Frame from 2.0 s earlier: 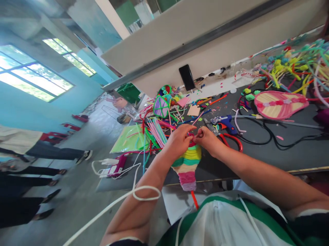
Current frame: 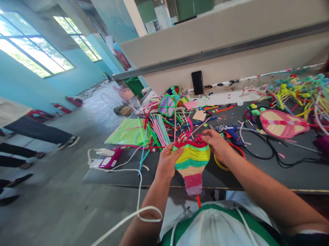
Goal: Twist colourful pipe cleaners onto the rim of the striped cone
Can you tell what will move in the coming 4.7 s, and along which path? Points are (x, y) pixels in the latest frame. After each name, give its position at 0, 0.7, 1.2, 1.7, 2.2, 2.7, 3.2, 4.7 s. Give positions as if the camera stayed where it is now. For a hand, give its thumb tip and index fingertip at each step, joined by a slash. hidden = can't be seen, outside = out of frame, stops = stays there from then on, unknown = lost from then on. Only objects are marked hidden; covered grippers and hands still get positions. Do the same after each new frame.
striped woven pipe-cleaner cone with orange handle: (192, 164) (192, 166) (193, 164) (193, 163) (194, 164) (207, 166) (209, 165) (209, 164)
crimson pipe cleaner: (190, 127) (192, 128) (189, 127) (189, 126) (191, 127) (212, 130) (195, 138) (181, 143)
left hand: (185, 149)/(182, 142) (186, 149)/(184, 143) (186, 146)/(183, 142) (180, 142)/(184, 143) (181, 142)/(183, 142) (194, 145)/(197, 144) (197, 147)/(199, 146) (197, 144)/(197, 146)
right hand: (201, 137)/(203, 135) (201, 141)/(198, 139) (201, 136)/(198, 133) (198, 148)/(196, 139) (199, 146)/(195, 138) (207, 141)/(207, 142) stops

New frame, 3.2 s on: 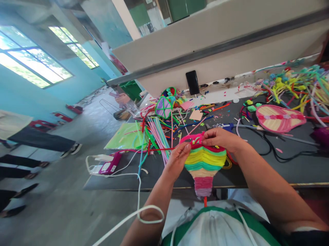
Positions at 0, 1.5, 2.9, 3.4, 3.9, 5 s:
striped woven pipe-cleaner cone with orange handle: (204, 165) (205, 164) (198, 166) (195, 167) (195, 167) (194, 169)
crimson pipe cleaner: (189, 139) (175, 145) (180, 146) (180, 148) (183, 147) hidden
left hand: (191, 147)/(194, 146) (192, 145)/(191, 147) (179, 141)/(177, 139) (179, 147)/(181, 148) (186, 147)/(186, 150) (190, 149)/(196, 152)
right hand: (201, 144)/(203, 144) (199, 143)/(202, 144) (195, 151)/(191, 150) (192, 152)/(188, 152) (191, 152)/(186, 149) (190, 149)/(191, 150)

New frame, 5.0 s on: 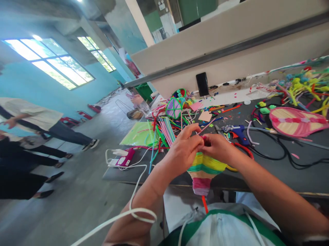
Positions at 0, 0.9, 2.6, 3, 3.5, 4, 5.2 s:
striped woven pipe-cleaner cone with orange handle: (205, 167) (206, 163) (203, 164) (202, 163) (202, 164) (202, 162) (201, 161)
left hand: (201, 148)/(208, 151) (194, 144)/(194, 143) unknown
right hand: (200, 148)/(201, 149) (204, 136)/(202, 139) (201, 143)/(205, 144) (202, 142)/(202, 142) (198, 141)/(198, 141) (202, 139)/(202, 140) (204, 145)/(200, 133)

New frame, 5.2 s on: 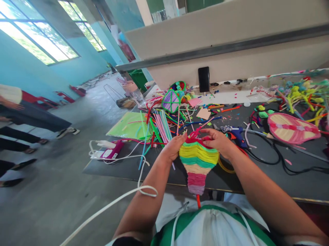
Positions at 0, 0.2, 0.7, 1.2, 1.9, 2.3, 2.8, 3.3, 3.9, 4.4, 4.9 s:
striped woven pipe-cleaner cone with orange handle: (198, 161) (198, 162) (195, 141) (197, 142) (197, 142) (197, 143) (198, 143) (199, 145) (202, 152) stops
left hand: (189, 133)/(193, 140) (185, 131)/(193, 140) (189, 122)/(192, 123) (179, 119)/(191, 121) (183, 124)/(190, 124) (187, 128)/(192, 124) (188, 127)/(192, 123) (190, 129)/(193, 125) (195, 135)/(201, 130) stops
right hand: (203, 144)/(200, 132) (202, 144)/(200, 132) (217, 122)/(206, 124) (210, 127)/(206, 123) (210, 127)/(206, 122) (209, 127)/(205, 123) (212, 127)/(207, 123) (216, 123)/(212, 119) (199, 127)/(201, 129) (201, 124)/(205, 129) (202, 125)/(198, 123)

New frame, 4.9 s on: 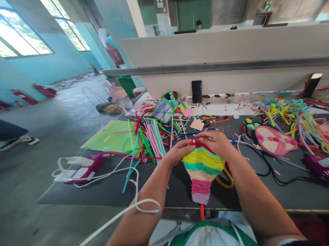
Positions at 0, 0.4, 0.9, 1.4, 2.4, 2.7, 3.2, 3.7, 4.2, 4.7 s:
striped woven pipe-cleaner cone with orange handle: (203, 168) (202, 171) (201, 171) (200, 172) (198, 175) (197, 174) (198, 173) (198, 173) (197, 175) (196, 176)
left hand: (195, 148)/(199, 144) (195, 147)/(197, 145) (195, 147)/(198, 145) (196, 147)/(199, 145) (195, 148)/(195, 149) (195, 146)/(195, 148) (194, 146)/(197, 147) (195, 146)/(197, 148) (196, 147)/(193, 152) (195, 148)/(195, 151)
right hand: (200, 139)/(196, 136) (202, 143)/(200, 142) (201, 143)/(199, 142) (203, 139)/(198, 136) (202, 146)/(199, 147) (203, 147)/(200, 148) (200, 146)/(193, 144) (199, 146)/(194, 147) (201, 144)/(196, 145) (199, 147)/(197, 148)

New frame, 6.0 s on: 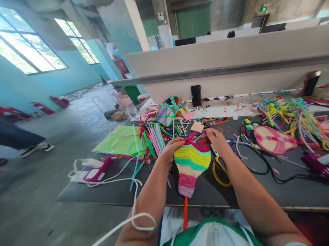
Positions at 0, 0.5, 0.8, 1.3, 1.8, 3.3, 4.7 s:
striped woven pipe-cleaner cone with orange handle: (191, 163) (188, 161) (190, 161) (190, 161) (194, 159) (199, 156) (200, 155)
red pipe cleaner: (147, 159) (147, 159) (147, 159) (147, 159) (147, 159) (158, 145) (147, 154)
left hand: (186, 142)/(186, 141) (181, 140)/(181, 137) (181, 142)/(181, 138) (180, 144)/(182, 140) (174, 141)/(174, 138) (142, 156)/(143, 154) (152, 146)/(154, 145)
right hand: (205, 129)/(202, 133) (197, 143)/(197, 144) (197, 140)/(198, 142) (196, 141)/(195, 143) (199, 139)/(198, 141) (204, 134)/(204, 136) (204, 134)/(206, 134)

